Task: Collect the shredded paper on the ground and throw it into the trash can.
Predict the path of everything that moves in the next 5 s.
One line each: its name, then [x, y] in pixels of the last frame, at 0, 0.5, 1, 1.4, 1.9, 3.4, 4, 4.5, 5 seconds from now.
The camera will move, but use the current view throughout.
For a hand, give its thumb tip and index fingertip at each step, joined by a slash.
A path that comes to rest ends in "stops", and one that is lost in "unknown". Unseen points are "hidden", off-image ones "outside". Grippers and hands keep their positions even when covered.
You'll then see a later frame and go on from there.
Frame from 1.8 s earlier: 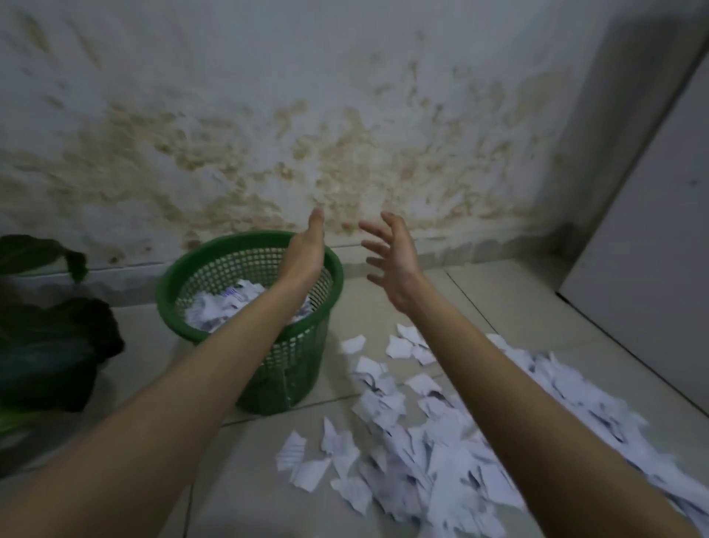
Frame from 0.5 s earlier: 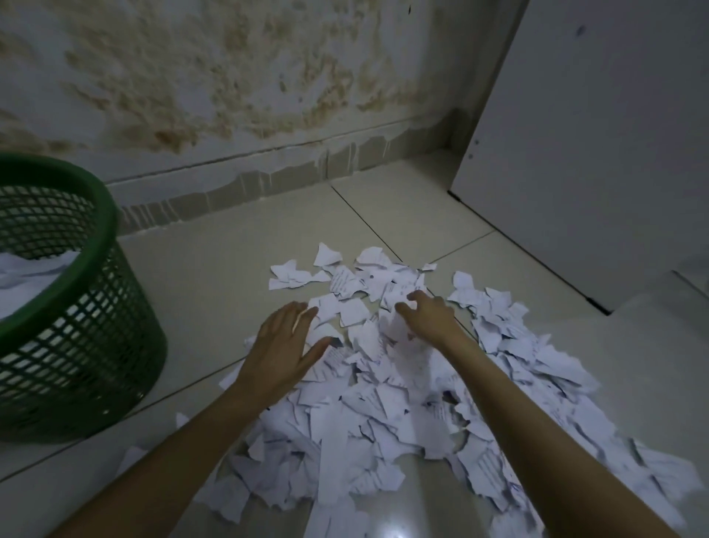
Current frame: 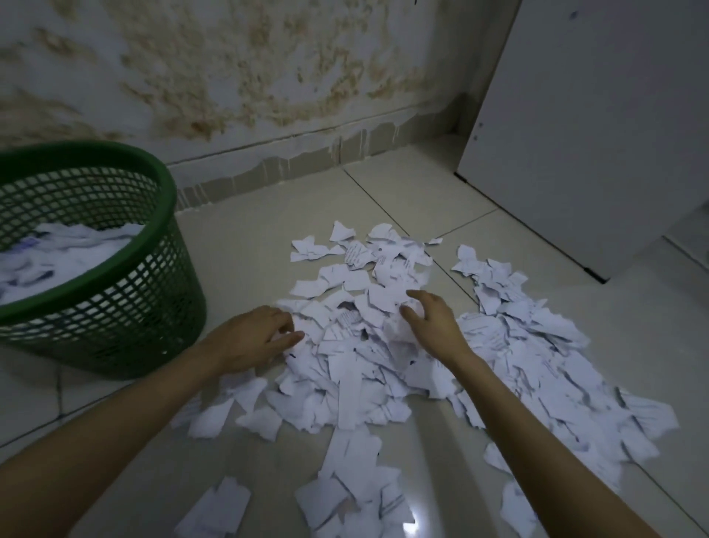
pile of torn white paper: [388, 338] [420, 359] [439, 351] [434, 355] [399, 344] [383, 355] [378, 357] [399, 357] [309, 322]
handful of white paper scraps: hidden hidden hidden hidden hidden hidden hidden [309, 418] [292, 405]
left hand: [310, 333]/[292, 336] [299, 380]/[291, 367] [416, 385]/[401, 376] [399, 384]/[386, 377] [355, 384]/[342, 374] [311, 359]/[309, 343] [277, 393]/[267, 363] [275, 379]/[262, 353] [288, 376]/[307, 375]
right hand: [400, 306]/[406, 291] [431, 339]/[430, 321] [597, 384]/[620, 378] [496, 358]/[500, 350] [410, 389]/[422, 360] [376, 365]/[387, 326] [393, 402]/[399, 373] [333, 386]/[347, 360] [299, 375]/[295, 371]

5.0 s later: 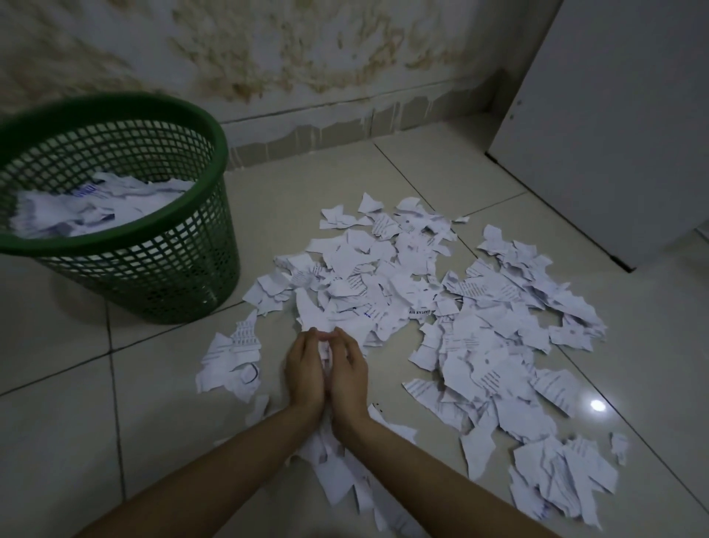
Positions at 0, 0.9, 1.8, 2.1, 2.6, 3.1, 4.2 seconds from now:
handful of white paper scraps: [326, 355] [221, 121] [82, 186] [121, 212] [109, 213] [109, 213] hidden
left hand: [316, 334]/[334, 334] [249, 133]/[248, 116] [144, 231]/[110, 179] [145, 272]/[138, 247] [144, 246]/[124, 232] [157, 172]/[150, 170] [293, 427]/[302, 426]
right hand: [328, 333]/[322, 330] [269, 150]/[250, 164] [98, 192]/[91, 176] [175, 243]/[171, 216] [144, 207]/[138, 211] [147, 153]/[157, 162] [379, 436]/[376, 437]

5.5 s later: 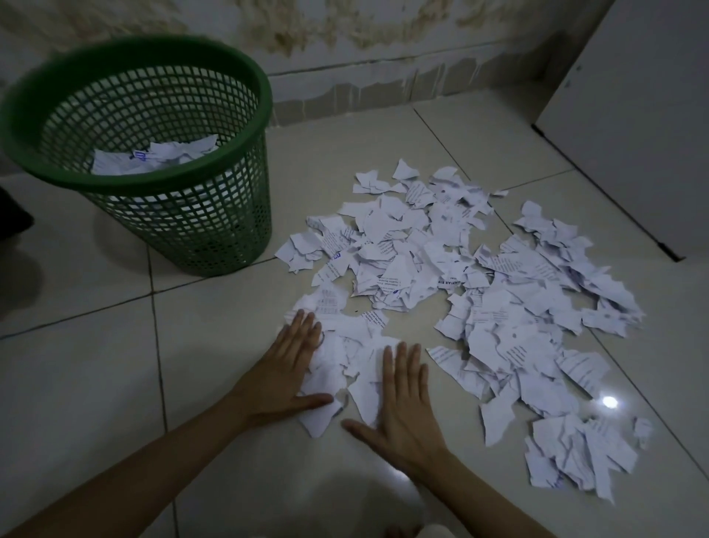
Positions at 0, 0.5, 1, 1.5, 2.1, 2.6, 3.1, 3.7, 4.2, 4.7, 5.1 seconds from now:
pile of torn white paper: [465, 283] [465, 283] [465, 283] [465, 283] [465, 283] [465, 283] [465, 283] [465, 283] [465, 283] [473, 258] [503, 278]
handful of white paper scraps: [343, 361] [328, 351] [318, 340] [319, 327] [317, 230] outside [163, 151] hidden hidden hidden hidden
handful of white paper scraps: hidden hidden hidden hidden hidden hidden hidden hidden [397, 243] [384, 252] [395, 237]
left hand: [335, 387]/[319, 317] [323, 343]/[306, 303] [291, 320]/[297, 313] [289, 311]/[299, 309] [305, 195]/[338, 218] outside [131, 80]/[120, 70] [276, 89]/[266, 63] [382, 198]/[371, 178] [369, 229]/[359, 213] [386, 226]/[389, 223]
right hand: [340, 409]/[390, 341] [310, 387]/[346, 304] [304, 367]/[305, 328] [327, 324]/[323, 306] [318, 226]/[316, 215] outside [153, 121]/[143, 108] [299, 79]/[296, 65] [430, 228]/[442, 210] [400, 226]/[417, 216] [402, 228]/[404, 217]

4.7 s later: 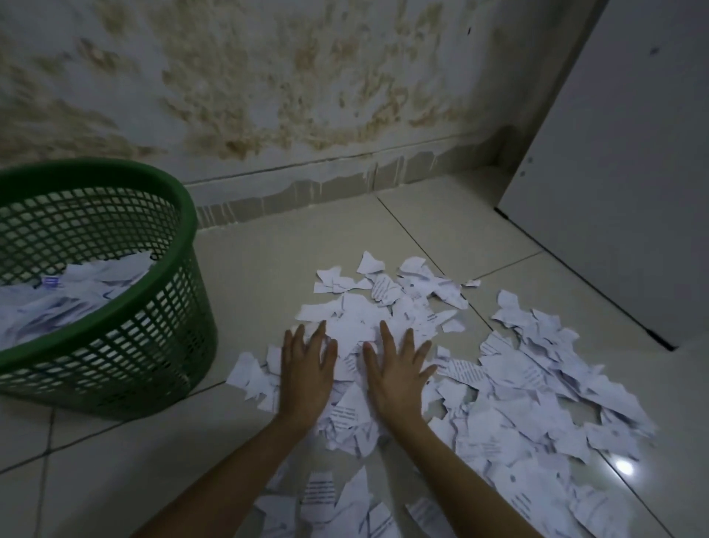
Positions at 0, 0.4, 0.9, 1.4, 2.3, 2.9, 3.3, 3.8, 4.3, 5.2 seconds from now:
pile of torn white paper: [449, 388] [489, 404] [489, 404] [489, 404] [489, 404] [489, 404] [489, 404] [489, 404] [455, 453] [426, 410]
handful of white paper scraps: [349, 366] [359, 350] [365, 344] [368, 321] outside [48, 285] [29, 280] [32, 285] hidden hidden
left hand: [330, 340]/[320, 318] [348, 338]/[353, 331] [355, 332]/[341, 335] [359, 304]/[374, 314] outside [79, 230]/[65, 232] [75, 304]/[52, 255] [266, 263]/[256, 195] [388, 348]/[378, 300] [398, 301]/[382, 270]
right hand: [363, 340]/[385, 318] [366, 341]/[370, 324] [374, 324]/[382, 324] [375, 299]/[376, 316] outside [45, 238]/[67, 238] [62, 290]/[66, 258] [298, 253]/[291, 215] [541, 361]/[540, 339] [507, 310]/[523, 299]

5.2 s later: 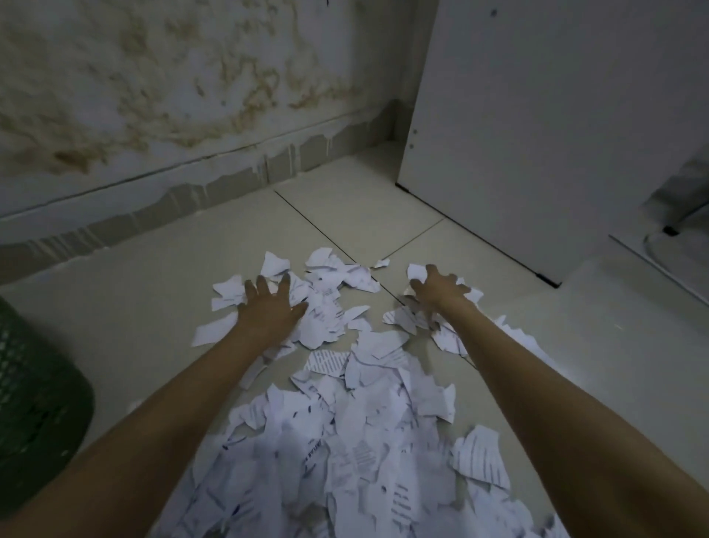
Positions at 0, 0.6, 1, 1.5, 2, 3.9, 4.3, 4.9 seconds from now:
pile of torn white paper: [354, 405] [357, 405] [361, 458] [362, 483] [351, 489] [351, 531] outside outside
handful of white paper scraps: hidden hidden hidden hidden hidden [358, 448] [364, 406] [150, 265]
left hand: [304, 301]/[284, 270] [363, 333]/[347, 306] [333, 378]/[345, 349] [336, 439]/[355, 393] outside [333, 429]/[339, 429] [342, 387]/[363, 385] [150, 254]/[178, 258]
right hand: [415, 285]/[430, 270] [369, 332]/[380, 310] [424, 327]/[421, 315] [423, 391]/[425, 366] [550, 511]/[586, 477] [351, 450]/[343, 464] [358, 413]/[354, 406] [112, 263]/[98, 208]

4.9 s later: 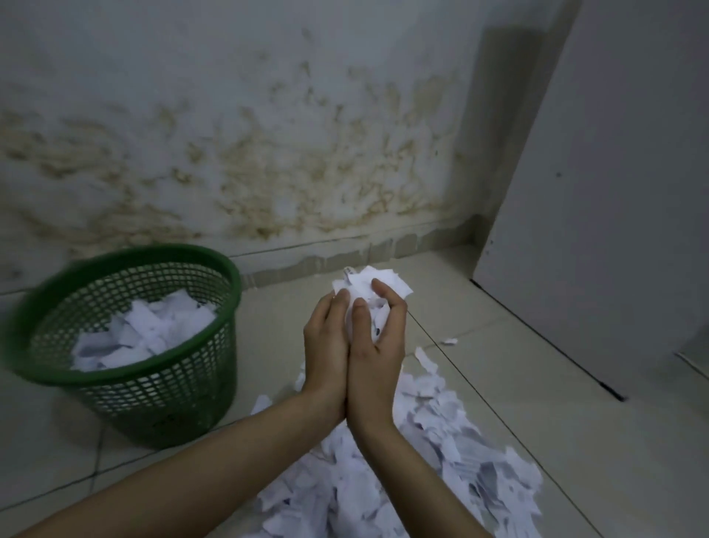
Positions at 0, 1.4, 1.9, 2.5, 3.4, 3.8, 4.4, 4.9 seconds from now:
pile of torn white paper: [410, 455] [410, 455] [410, 455] [405, 512] [423, 456] stops
handful of white paper scraps: [366, 300] [167, 328] stops
handful of white paper scraps: hidden hidden [390, 518] outside [391, 481] [398, 457] [394, 420] [368, 325]
left hand: [356, 296]/[374, 299] [218, 294]/[205, 272] [391, 471]/[387, 422] [351, 503]/[342, 463] [381, 468]/[380, 447] [390, 429]/[399, 426] [380, 397]/[389, 394] [354, 304]/[377, 306]
right hand: [356, 296]/[364, 275] [219, 284]/[223, 259] [416, 486]/[422, 454] [420, 511]/[445, 477] [388, 465]/[404, 451] [393, 437]/[398, 424] [393, 412]/[395, 409] [370, 325]/[367, 317]

